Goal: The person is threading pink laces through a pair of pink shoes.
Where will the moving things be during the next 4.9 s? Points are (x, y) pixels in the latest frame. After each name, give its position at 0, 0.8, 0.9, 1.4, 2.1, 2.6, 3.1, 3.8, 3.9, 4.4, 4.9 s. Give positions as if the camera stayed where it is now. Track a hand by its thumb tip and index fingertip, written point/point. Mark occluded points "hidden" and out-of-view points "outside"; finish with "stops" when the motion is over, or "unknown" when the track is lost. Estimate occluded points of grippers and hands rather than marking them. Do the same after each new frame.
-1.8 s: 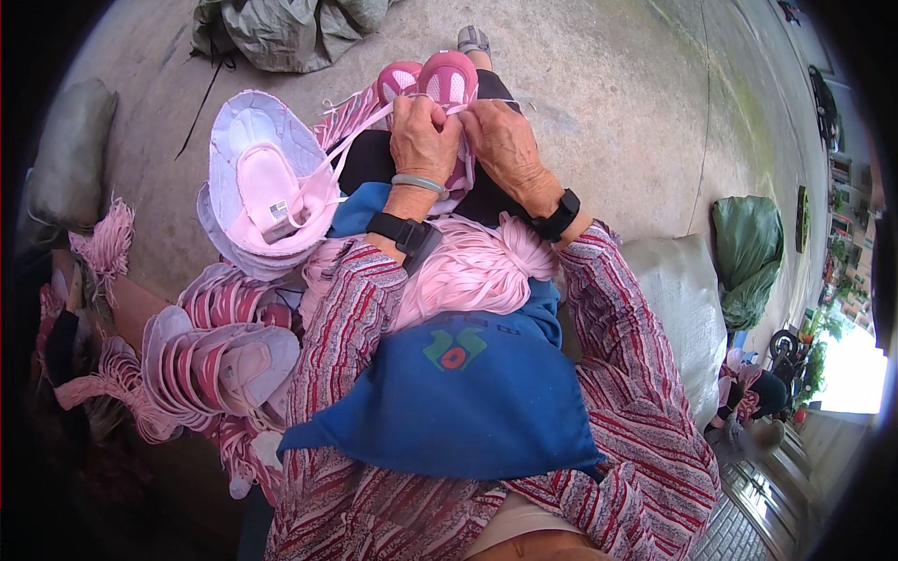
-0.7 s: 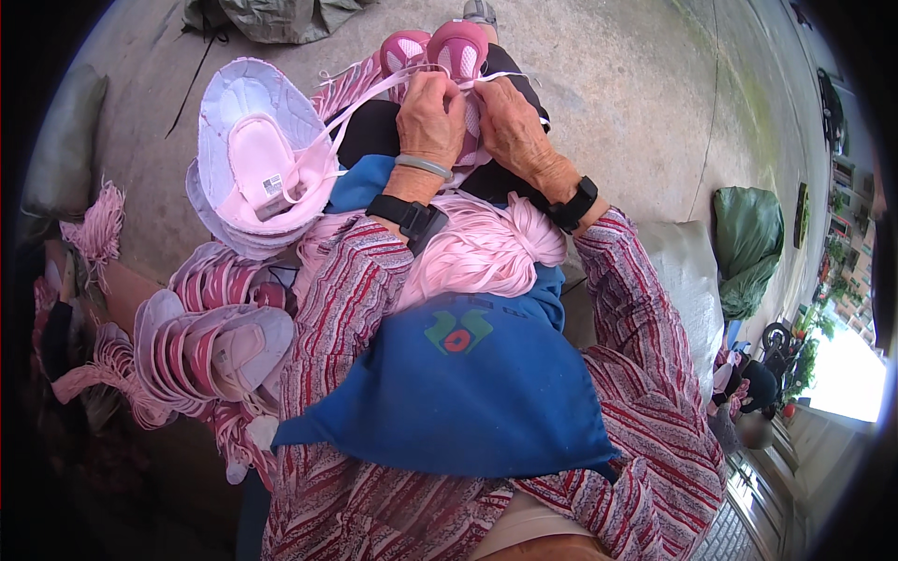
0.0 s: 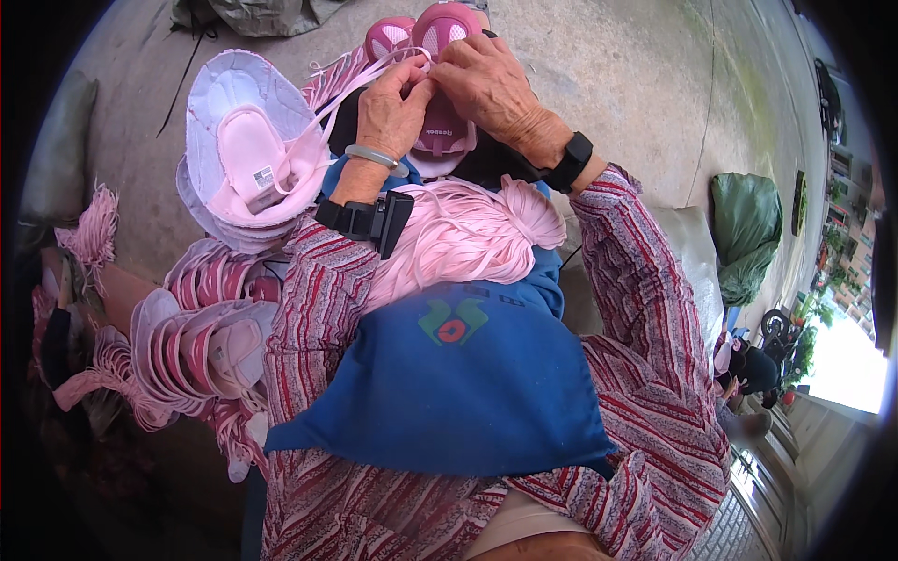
pink shoelace: (424, 66) (431, 62) (429, 60) (431, 60) (423, 65) (418, 67) (434, 143) (541, 136) (525, 155) (463, 154) (451, 166)
left hand: (434, 80)/(427, 67) (418, 76)/(420, 50) (413, 76)/(415, 51) (418, 68)/(420, 53) (420, 70)/(422, 58) (425, 73)/(427, 57) (439, 71)/(463, 111) (561, 296)/(559, 290) (498, 169)/(511, 195) (433, 94)/(452, 114) (482, 224)/(463, 237)
right hand: (448, 84)/(440, 70) (442, 64)/(460, 70) (441, 66)/(462, 72) (436, 71)/(454, 73) (435, 76)/(446, 68) (436, 74)/(445, 64) (442, 298)/(454, 295) (569, 170)/(543, 189) (583, 258)/(559, 276) (491, 272)/(474, 271) (488, 130)/(471, 146)

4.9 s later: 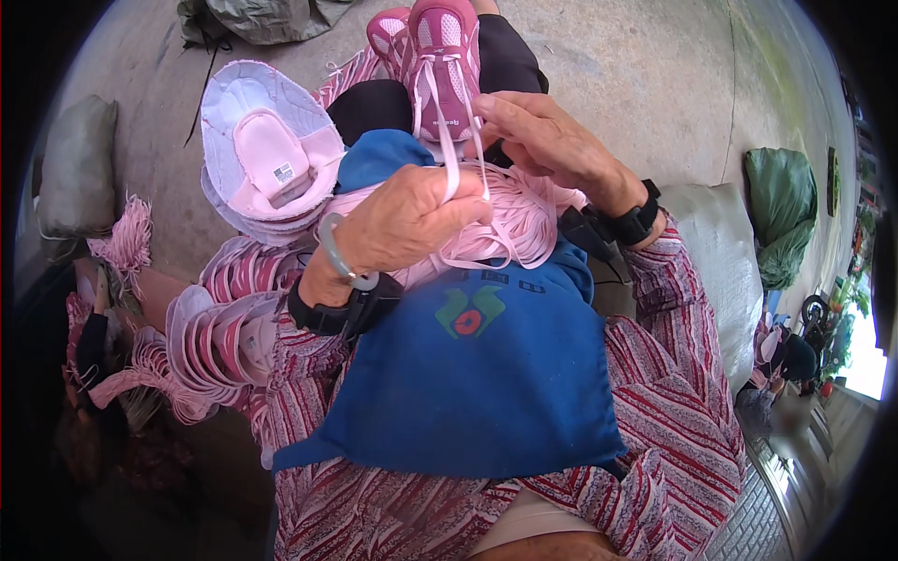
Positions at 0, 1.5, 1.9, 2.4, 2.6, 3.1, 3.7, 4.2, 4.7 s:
pink shoelace: (452, 147) (433, 90) (437, 92) (434, 86) (429, 84) (434, 93) (374, 96) (395, 150) (364, 136)
left hand: (486, 202)/(471, 217) (441, 93)/(444, 120) (453, 110)/(436, 137) (436, 98)/(433, 132) (426, 103)/(421, 143) (446, 117)/(429, 180) (275, 176)/(295, 237) (336, 292)/(357, 336) (272, 310)/(312, 345)
right hand: (485, 107)/(474, 126) (478, 99)/(463, 59) (469, 94)/(464, 52) (466, 62)/(467, 47) (469, 72)/(470, 56) (462, 60)/(468, 54) (486, 93)/(478, 103) (454, 46)/(462, 40) (452, 44)/(465, 46)

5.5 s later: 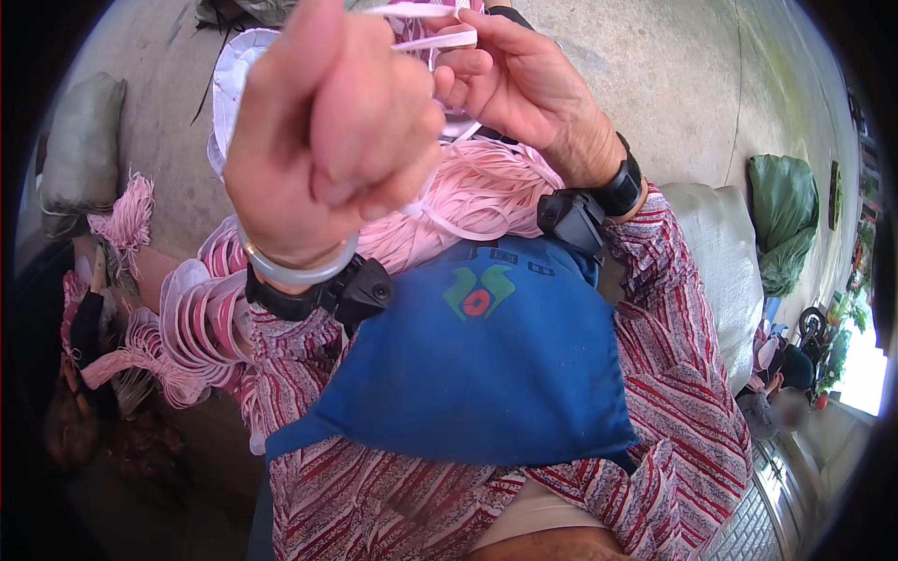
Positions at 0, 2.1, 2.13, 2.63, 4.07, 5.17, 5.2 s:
pink shoelace: (435, 39) (411, 46) (410, 45) (450, 44) (427, 53) (442, 64) (439, 62)
left hand: outside/(307, 196) (120, 328)/(175, 344) (118, 319)/(164, 339) (107, 415)/(100, 402) (340, 44)/(350, 35) (399, 64)/(397, 59) (397, 64)/(397, 60)
right hand: (471, 6)/(436, 12) (553, 47)/(542, 58) (567, 51)/(558, 62) (593, 50)/(596, 54) (576, 58)/(576, 57) (569, 107)/(561, 91) (553, 113)/(545, 95)

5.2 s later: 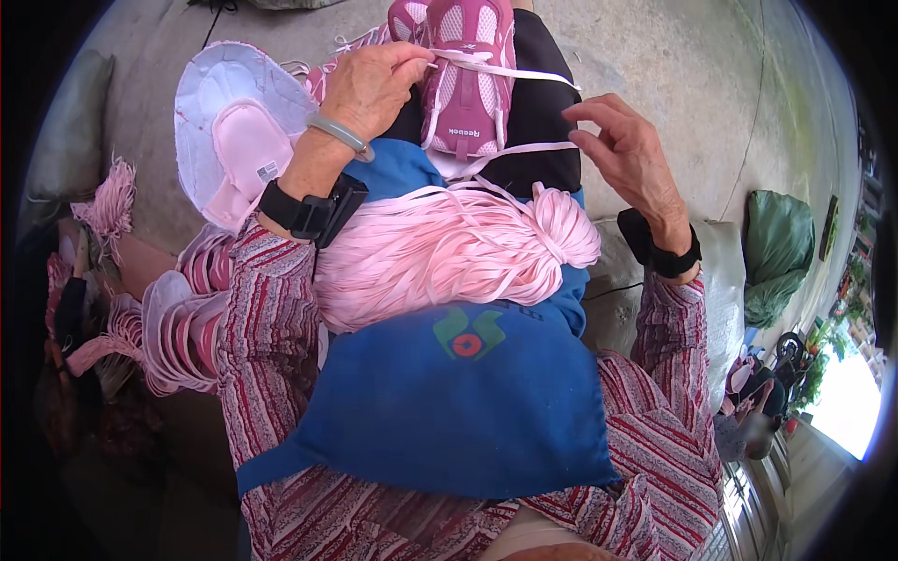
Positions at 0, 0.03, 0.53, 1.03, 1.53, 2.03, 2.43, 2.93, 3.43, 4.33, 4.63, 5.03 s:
pink shoelace: (470, 65) (467, 63) (475, 64) (474, 56) (473, 54) (461, 51) (463, 50) (465, 50) (462, 41) (478, 36) (460, 32) (517, 114)
left hand: (425, 59)/(423, 52) (423, 59)/(422, 53) (428, 58)/(429, 53) (423, 51)/(419, 45) (428, 76)/(414, 55) (420, 72)/(429, 48) (430, 62)/(442, 48) (427, 61)/(438, 43) (429, 51)/(424, 40) (462, 41)/(456, 31) (512, 103)/(498, 91) (489, 75)/(511, 118)
right hand: (596, 130)/(591, 113) (579, 135)/(574, 115) (566, 141)/(567, 135) (521, 147)/(513, 138) (525, 100)/(526, 90) (511, 52)/(513, 49) (498, 65)/(499, 58) (495, 65)/(505, 57) (493, 81)/(505, 58) (491, 62)/(489, 47) (510, 39)/(506, 41) (703, 364)/(650, 366)

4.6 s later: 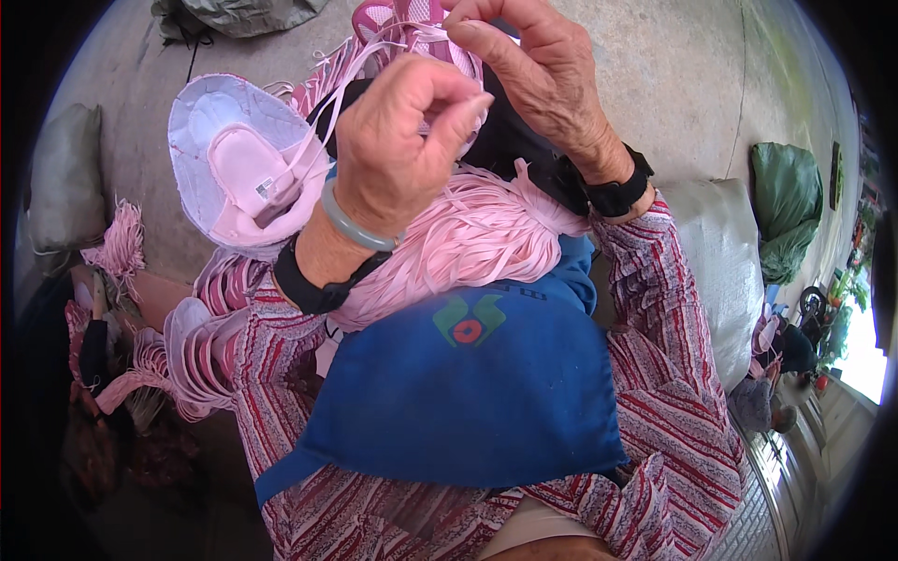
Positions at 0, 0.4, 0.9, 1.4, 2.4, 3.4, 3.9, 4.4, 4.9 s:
pink shoelace: (414, 39) (479, 110) (514, 118) (512, 168) (425, 128) (443, 93) (471, 88) (453, 96) (461, 91)
pink Reebok shoe upper: (442, 49) (442, 49) (442, 49) (442, 49) (442, 49) (443, 71) (436, 75) stops
left hand: (478, 98)/(462, 89) (457, 73)/(488, 111) (622, 233)/(607, 209) (505, 216)/(484, 222) (414, 62)/(418, 66) (429, 114)/(441, 145) (498, 129)/(496, 158) (417, 45)/(406, 35) (407, 48)/(404, 53)
right hand: (463, 37)/(460, 40) (686, 338)/(635, 343) (599, 92)/(545, 137) (527, 179)/(505, 195) (422, 212)/(419, 220) (469, 37)/(482, 41) (465, 77)/(451, 95) (462, 86)/(446, 101) (473, 91)/(463, 114)

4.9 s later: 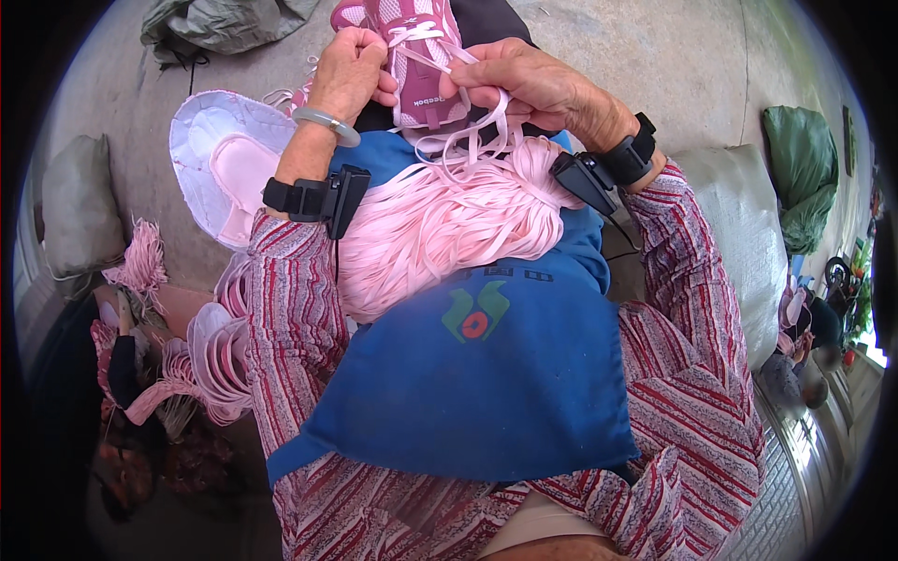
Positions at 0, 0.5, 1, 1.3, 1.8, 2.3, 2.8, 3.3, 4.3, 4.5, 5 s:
pink shoelace: (449, 73) (440, 76) (443, 69) (414, 79) (431, 72) (412, 51) (412, 47) (397, 68) (432, 44) stops
left hand: (391, 39)/(390, 45) (395, 39)/(388, 31) (399, 36)/(381, 40) (388, 35)/(386, 51) (429, 102)/(449, 135) (156, 270)/(172, 283) (131, 391)/(135, 391) (275, 145)/(285, 124) (369, 57)/(370, 45) (367, 55)/(363, 48) (374, 57)/(371, 52)
right hand: (458, 71)/(452, 95) (435, 86)/(433, 108) (460, 84)/(455, 107) (433, 111)/(444, 121) (449, 73)/(442, 91) (542, 33)/(531, 39) (577, 2)/(575, 2) (509, 121)/(510, 111) (505, 104)/(492, 92) (509, 88)/(505, 79) (488, 74)/(484, 67)

